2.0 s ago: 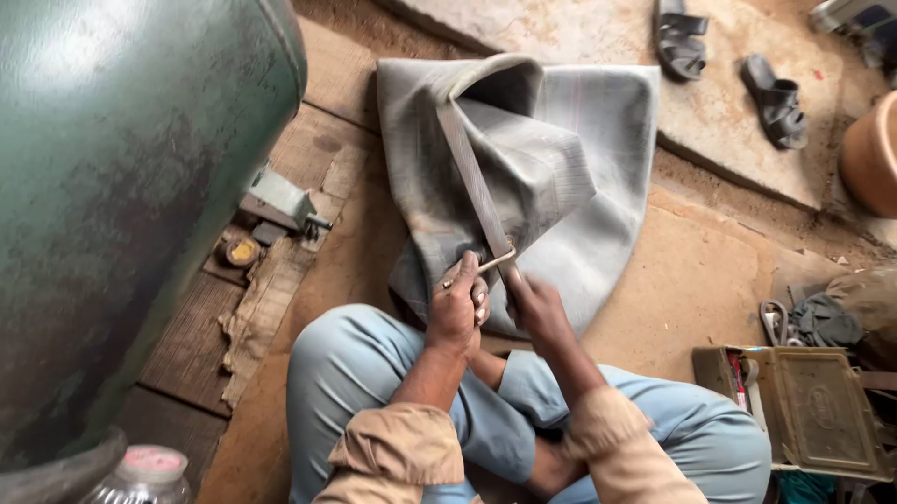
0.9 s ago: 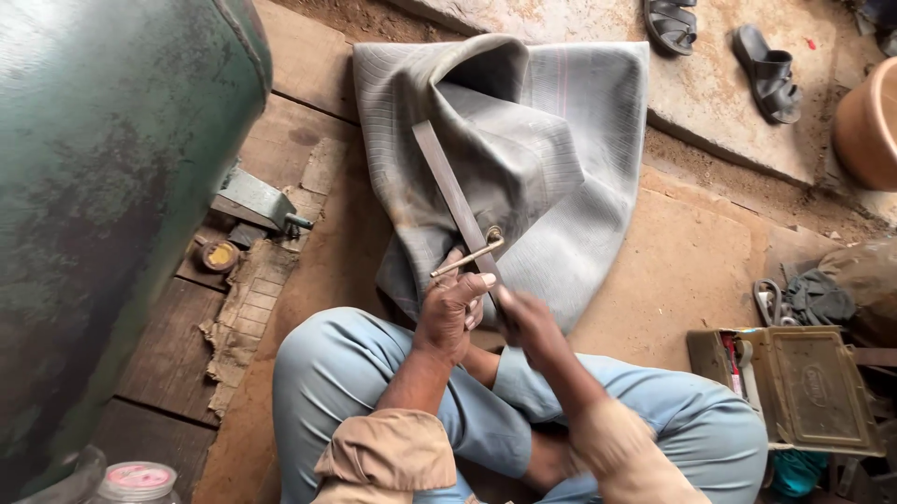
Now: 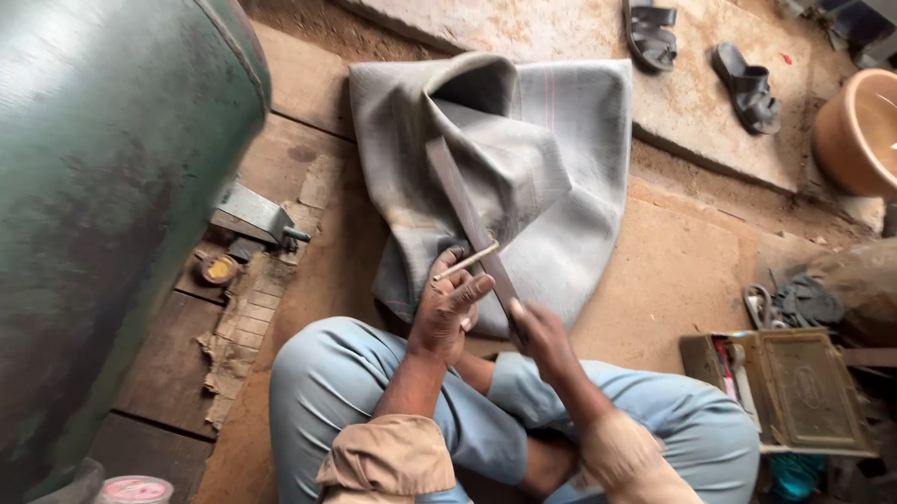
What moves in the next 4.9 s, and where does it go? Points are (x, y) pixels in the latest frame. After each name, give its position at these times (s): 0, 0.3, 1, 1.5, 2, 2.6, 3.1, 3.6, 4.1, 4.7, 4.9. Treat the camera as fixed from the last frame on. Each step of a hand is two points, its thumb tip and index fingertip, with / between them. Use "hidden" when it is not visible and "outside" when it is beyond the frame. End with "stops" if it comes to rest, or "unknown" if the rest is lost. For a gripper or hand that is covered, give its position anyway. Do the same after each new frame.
long flat metal file: (475, 235) (475, 267) (468, 249) (499, 316) (487, 284) (480, 259) (465, 195) (463, 224) (493, 290) (499, 314) (465, 233)
left hand: (484, 281)/(467, 250) (485, 281)/(460, 242) (482, 281)/(472, 248) (486, 279)/(470, 250) (483, 279)/(449, 252) (472, 280)/(456, 249) (479, 281)/(472, 258) (481, 282)/(454, 244) (485, 286)/(454, 247) (483, 287)/(455, 249) (481, 288)/(468, 250)
right hand: (517, 303)/(517, 328) (515, 334)/(514, 360) (503, 318)/(503, 340) (536, 384)/(534, 408) (527, 347)/(525, 357) (516, 329)/(516, 354) (497, 267)/(490, 289) (492, 291)/(489, 318) (518, 358)/(512, 378) (526, 380)/(524, 402) (492, 299)/(488, 329)

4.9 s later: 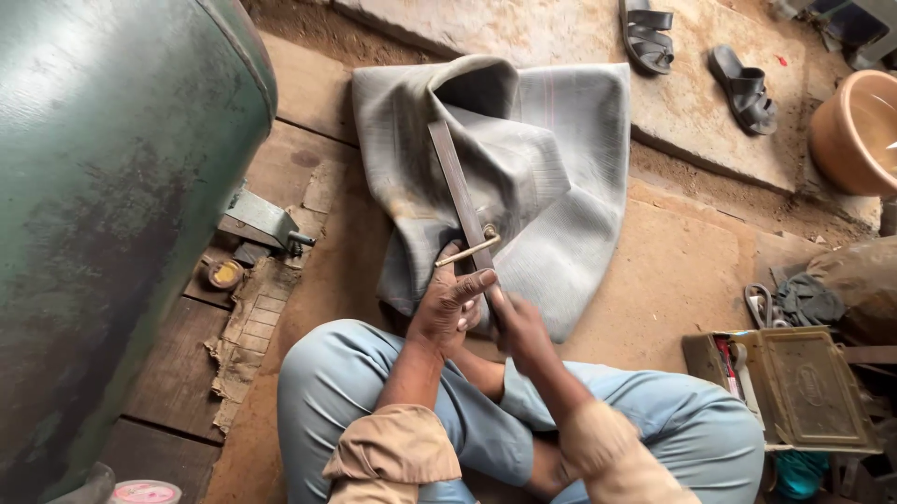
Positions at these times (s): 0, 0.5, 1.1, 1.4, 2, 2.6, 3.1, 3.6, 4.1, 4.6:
long flat metal file: (469, 223) (499, 291) (502, 303) (475, 238) (654, 286) (642, 264) (658, 248) (612, 251) (607, 238) (619, 232)
grey rubber inner tube with brass valve: (492, 188) (486, 176) (488, 177) (486, 189) (485, 189) (472, 179) (472, 177) (479, 184) stops
left hand: (489, 277)/(473, 239) (492, 280)/(456, 242) (492, 277)/(456, 245) (494, 277)/(467, 239) (499, 274)/(450, 245) (486, 273)/(447, 237) (486, 283)/(448, 238) (492, 275)/(466, 257) (538, 324)/(519, 305) (534, 328)/(512, 307)
right hand: (497, 289)/(494, 319) (527, 357)/(518, 376) (529, 363)/(526, 388) (507, 300)/(506, 327) (619, 347)/(618, 383) (590, 291)/(594, 305) (607, 286)/(598, 309) (585, 280)/(573, 298) (581, 276)/(567, 294) (579, 281)/(576, 301)

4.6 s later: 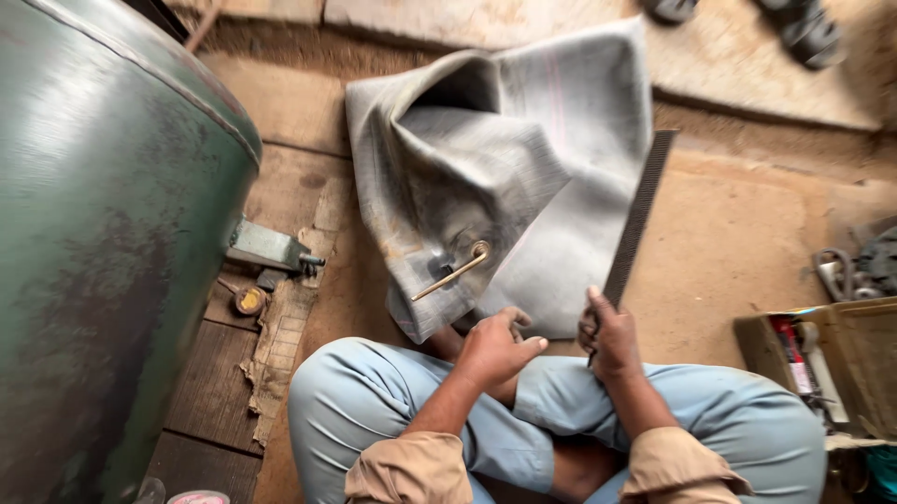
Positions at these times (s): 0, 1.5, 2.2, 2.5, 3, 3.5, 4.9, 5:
long flat metal file: (631, 232) (605, 262) (600, 252) (596, 249) (610, 242) (593, 243) (577, 257) (572, 276)
left hand: (544, 344)/(524, 323) (399, 301)/(415, 309) (417, 300)/(425, 303) (420, 308)/(441, 285) (418, 303)/(421, 276) (422, 284)/(413, 277) (452, 258)/(462, 292) (460, 262)/(464, 293)
right hand: (593, 289)/(593, 310) (578, 328)/(581, 351) (574, 321)/(579, 339) (572, 320)/(579, 339) (576, 314)/(583, 337) (568, 317)/(575, 337) (599, 332)/(571, 357) (599, 359)/(579, 381)

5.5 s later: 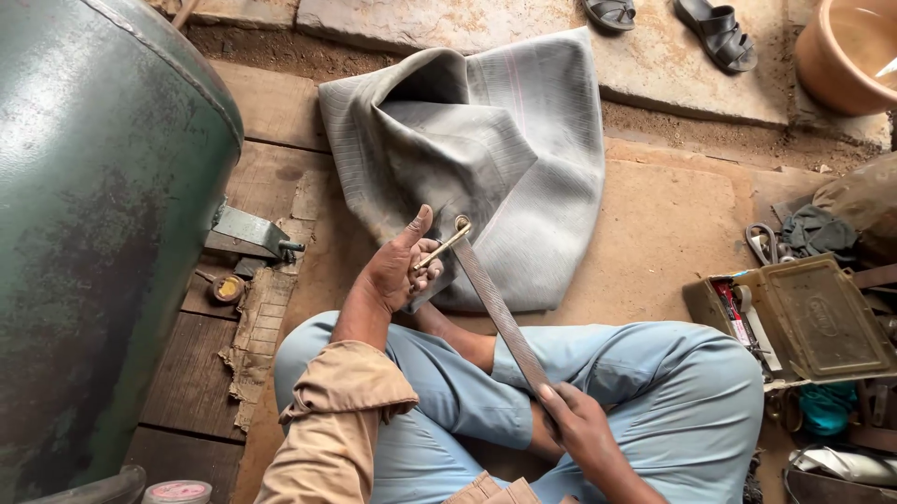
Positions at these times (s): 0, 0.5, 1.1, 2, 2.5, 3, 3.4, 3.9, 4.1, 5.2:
long flat metal file: (505, 325) (449, 249) (472, 291) (433, 211) (428, 209) (450, 253) (488, 287) (448, 226) (490, 300) (455, 247)
grey rubber inner tube with brass valve: (469, 171) (469, 170) (453, 167) stops
left hand: (422, 210)/(441, 255) (403, 211)/(431, 258) (411, 214)/(428, 241) (404, 215)/(422, 247) (412, 218)/(426, 251) (415, 218)/(428, 251) (415, 216)/(428, 247) (410, 221)/(420, 249) (408, 219)/(426, 247) (411, 223)/(432, 242)
right hand: (543, 389)/(543, 412) (480, 301)/(484, 322) (497, 344)/(491, 332) (467, 263)/(470, 275) (459, 260)/(465, 286) (483, 309)/(487, 338) (517, 319)/(514, 339) (486, 271)/(494, 298) (526, 347)/(529, 371) (488, 309)/(488, 304)

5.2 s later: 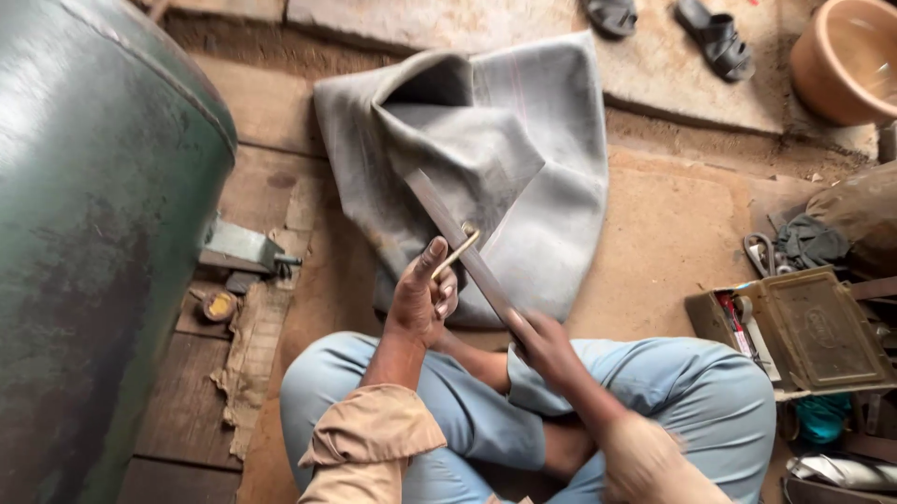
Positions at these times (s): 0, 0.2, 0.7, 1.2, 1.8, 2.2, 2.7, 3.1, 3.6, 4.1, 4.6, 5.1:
long flat metal file: (471, 262) (500, 308) (491, 293) (460, 231) (441, 199) (463, 268) (506, 320) (466, 251) (438, 206) (466, 258) (502, 320) (486, 282)
left hand: (434, 241)/(451, 258) (439, 242)/(455, 257) (426, 236)/(443, 259) (433, 240)/(444, 259) (428, 239)/(446, 258) (436, 237)/(455, 258) (432, 235)/(451, 254) (433, 234)/(457, 254) (415, 235)/(442, 254) (418, 231)/(456, 254) (416, 228)/(451, 255) (402, 228)/(449, 254)
right hand: (507, 328)/(504, 321) (532, 360)/(531, 385) (538, 345)/(545, 373) (492, 284)/(494, 307) (474, 263)/(479, 291) (494, 325)/(498, 349) (530, 368)/(527, 393) (502, 303)/(505, 327) (473, 263)/(475, 288) (497, 312)/(500, 338) (537, 369)/(537, 396) (536, 336)/(541, 366)

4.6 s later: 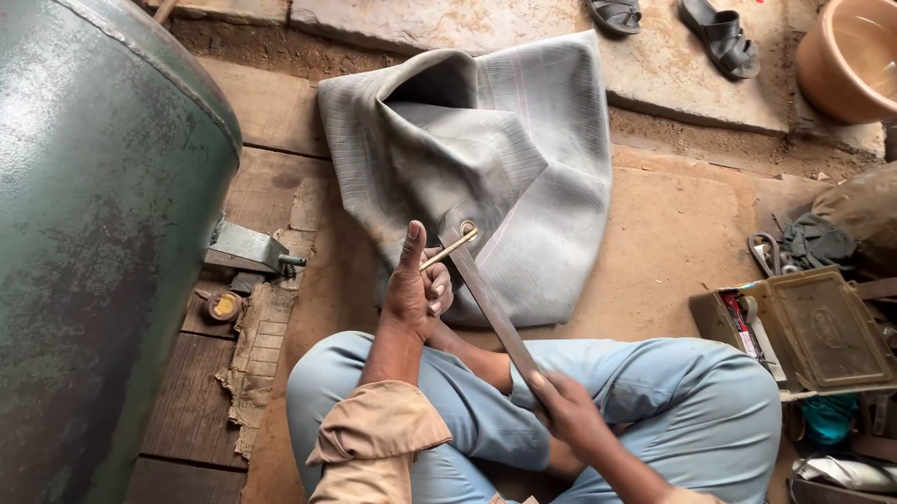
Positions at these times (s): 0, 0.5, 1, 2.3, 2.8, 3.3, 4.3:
long flat metal file: (496, 319) (480, 281) (445, 226) (460, 247) (425, 204) (453, 251) (472, 289)
left hand: (408, 227)/(444, 254) (394, 227)/(442, 253) (401, 229)/(441, 255) (406, 231)/(437, 246) (412, 233)/(437, 252) (419, 232)/(438, 261) (426, 251)/(433, 265)
right hand: (531, 367)/(532, 395) (530, 335)/(535, 364) (485, 279)/(487, 307) (500, 296)/(510, 325) (461, 253)/(466, 281) (481, 300)/(485, 324) (518, 349)/(518, 355)

